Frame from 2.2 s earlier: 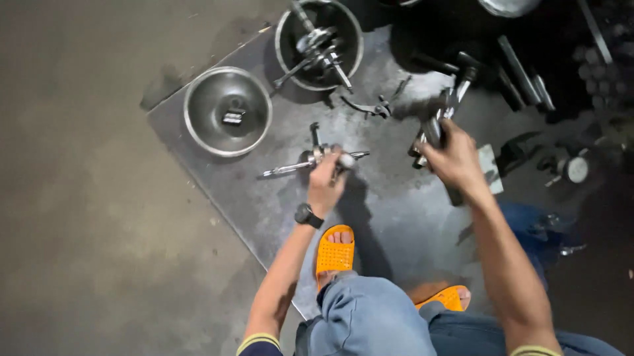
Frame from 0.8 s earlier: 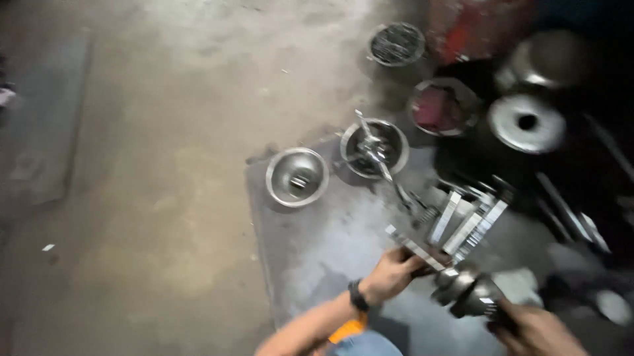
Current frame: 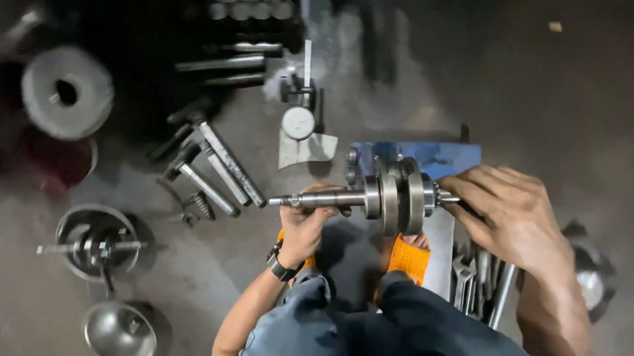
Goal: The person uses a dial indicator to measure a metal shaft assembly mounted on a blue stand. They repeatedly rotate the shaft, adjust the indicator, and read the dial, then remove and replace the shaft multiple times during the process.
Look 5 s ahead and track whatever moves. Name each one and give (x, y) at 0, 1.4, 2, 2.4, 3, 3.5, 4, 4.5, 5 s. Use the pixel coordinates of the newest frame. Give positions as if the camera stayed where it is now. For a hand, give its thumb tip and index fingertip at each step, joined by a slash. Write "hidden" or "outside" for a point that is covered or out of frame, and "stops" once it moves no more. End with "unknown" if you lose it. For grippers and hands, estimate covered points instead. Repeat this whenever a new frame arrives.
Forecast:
steel crankshaft with connecting rod: (398, 197) (379, 168) (390, 175) (386, 172) (389, 175) stops
dial indicator on magnetic base: (298, 117) (298, 117) (298, 117) (302, 121) (304, 124) stops
left hand: (335, 206)/(340, 195) (335, 180)/(333, 160) (298, 124)/(279, 87) (300, 110)/(287, 74) (297, 110)/(286, 75) (297, 110)/(286, 76) (292, 112)/(286, 76) (297, 111)/(286, 75) (283, 123)/(278, 76)
right hand: (447, 203)/(444, 184) (418, 182)/(422, 146) (434, 178)/(432, 169) (437, 160)/(431, 183) (436, 162)/(431, 174) (441, 167)/(448, 181) (440, 168)/(433, 176) (436, 186)/(435, 172) (432, 186)/(434, 172)

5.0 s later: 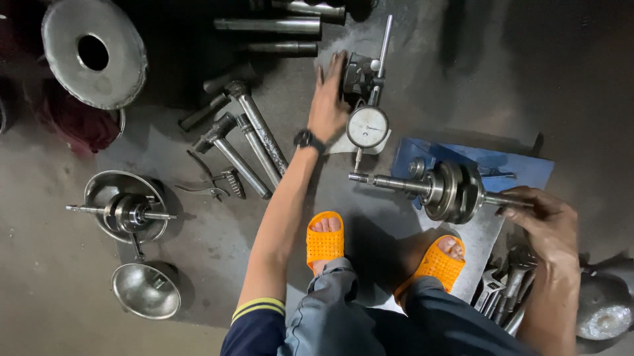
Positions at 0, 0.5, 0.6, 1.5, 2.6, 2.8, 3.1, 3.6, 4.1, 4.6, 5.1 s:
left hand: (334, 106)/(341, 51) (357, 244)/(361, 230) (355, 241)/(358, 227) (339, 172)/(334, 162) (360, 91)/(351, 52) (360, 92)/(350, 51) (360, 91)/(351, 52) (357, 95)/(349, 51) (351, 97)/(349, 51) (347, 169)/(342, 150) (353, 226)/(355, 219)
right hand: (502, 212)/(506, 196) (503, 208)/(505, 196) (500, 212)/(505, 193) (507, 204)/(504, 204) (510, 204)/(503, 212) (520, 197)/(505, 205) (513, 201)/(509, 205) (515, 202)/(508, 209) (510, 207)/(510, 196) (503, 218)/(508, 195) (503, 211)/(504, 199)

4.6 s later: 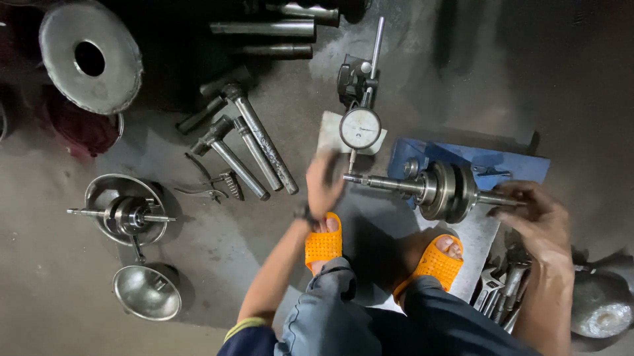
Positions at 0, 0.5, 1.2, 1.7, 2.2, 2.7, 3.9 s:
left hand: (344, 169)/(338, 149) (350, 226)/(353, 219) (356, 226)/(358, 218) stops
right hand: (498, 216)/(503, 193) (499, 209)/(500, 197) (502, 203)/(501, 204) (502, 217)/(503, 188) (496, 215)/(504, 196) (498, 205)/(500, 200) (501, 215)/(505, 186)

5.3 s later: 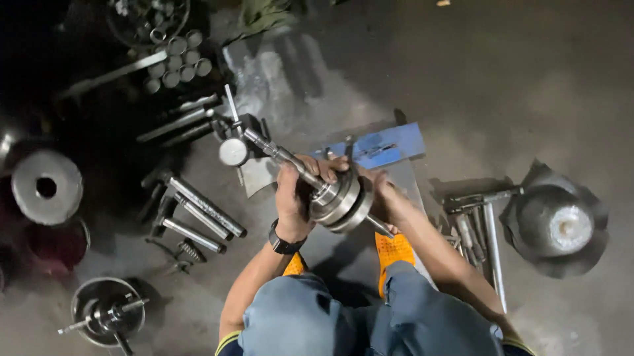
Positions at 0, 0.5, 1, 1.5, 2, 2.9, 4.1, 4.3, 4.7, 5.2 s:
steel crankshaft with connecting rod: (342, 201) (445, 183) outside (606, 148) (389, 160) (316, 168) (333, 172) (332, 173) (329, 172) (327, 171)
left hand: (285, 166)/(312, 176) (471, 154)/(464, 137) (406, 230)/(405, 233) (301, 208)/(306, 210) (354, 170)/(349, 172) (291, 182)/(290, 183) (293, 216)/(295, 208) (297, 219)/(300, 212) stops
right hand: (372, 193)/(357, 186) (480, 190)/(432, 189) outside (592, 159)/(624, 139) (406, 202)/(413, 118) (343, 163)/(336, 157) (366, 157)/(372, 156) (370, 165)/(367, 156) (362, 153)/(367, 160) (364, 172)/(360, 149)

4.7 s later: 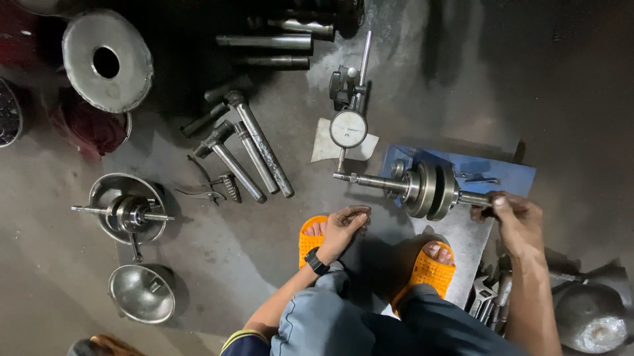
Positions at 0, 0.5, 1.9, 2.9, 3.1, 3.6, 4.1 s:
steel crankshaft with connecting rod: (430, 191) (429, 190) (426, 191) (465, 271) (464, 245) (445, 214) (428, 194)
left hand: (365, 218)/(369, 209) (364, 217)/(369, 209) (370, 211)/(372, 208) (407, 166)/(434, 180) (426, 166)/(449, 172) (394, 198)/(405, 195) (390, 197)/(387, 205)
right hand: (491, 197)/(482, 200) (479, 217)/(488, 189) (477, 194)/(494, 163) (532, 355)/(536, 324) (613, 349)/(599, 298) (483, 252)/(485, 228) (475, 211)/(481, 197)

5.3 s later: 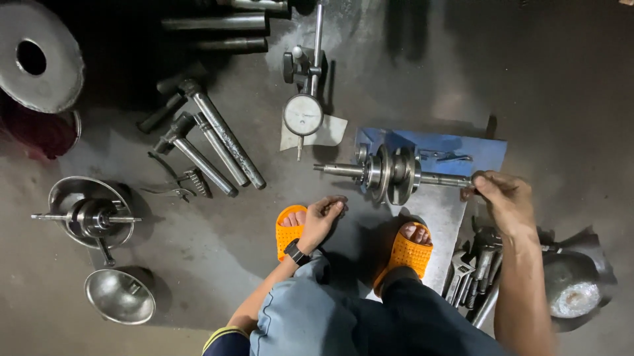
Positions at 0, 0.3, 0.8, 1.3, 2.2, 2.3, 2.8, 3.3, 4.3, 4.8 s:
dial indicator on magnetic base: (303, 108) (303, 108) (303, 108) (303, 108) (347, 109) (353, 110) stops
left hand: (342, 204)/(346, 200) (339, 200)/(344, 196) (339, 201)/(344, 196) (310, 125)/(283, 98) (329, 83)/(329, 40) (326, 88)/(333, 41) (339, 89)/(331, 44) (340, 89)/(332, 44) (338, 91)/(332, 44) (337, 119)/(311, 85)
right hand: (473, 179)/(468, 189) (474, 185)/(473, 181) (479, 187)/(468, 184) (463, 195)/(471, 176) (480, 186)/(467, 173) (480, 186)/(467, 175) (474, 186)/(473, 183) (476, 182)/(479, 179) (477, 183)/(473, 182) (466, 198)/(471, 177)

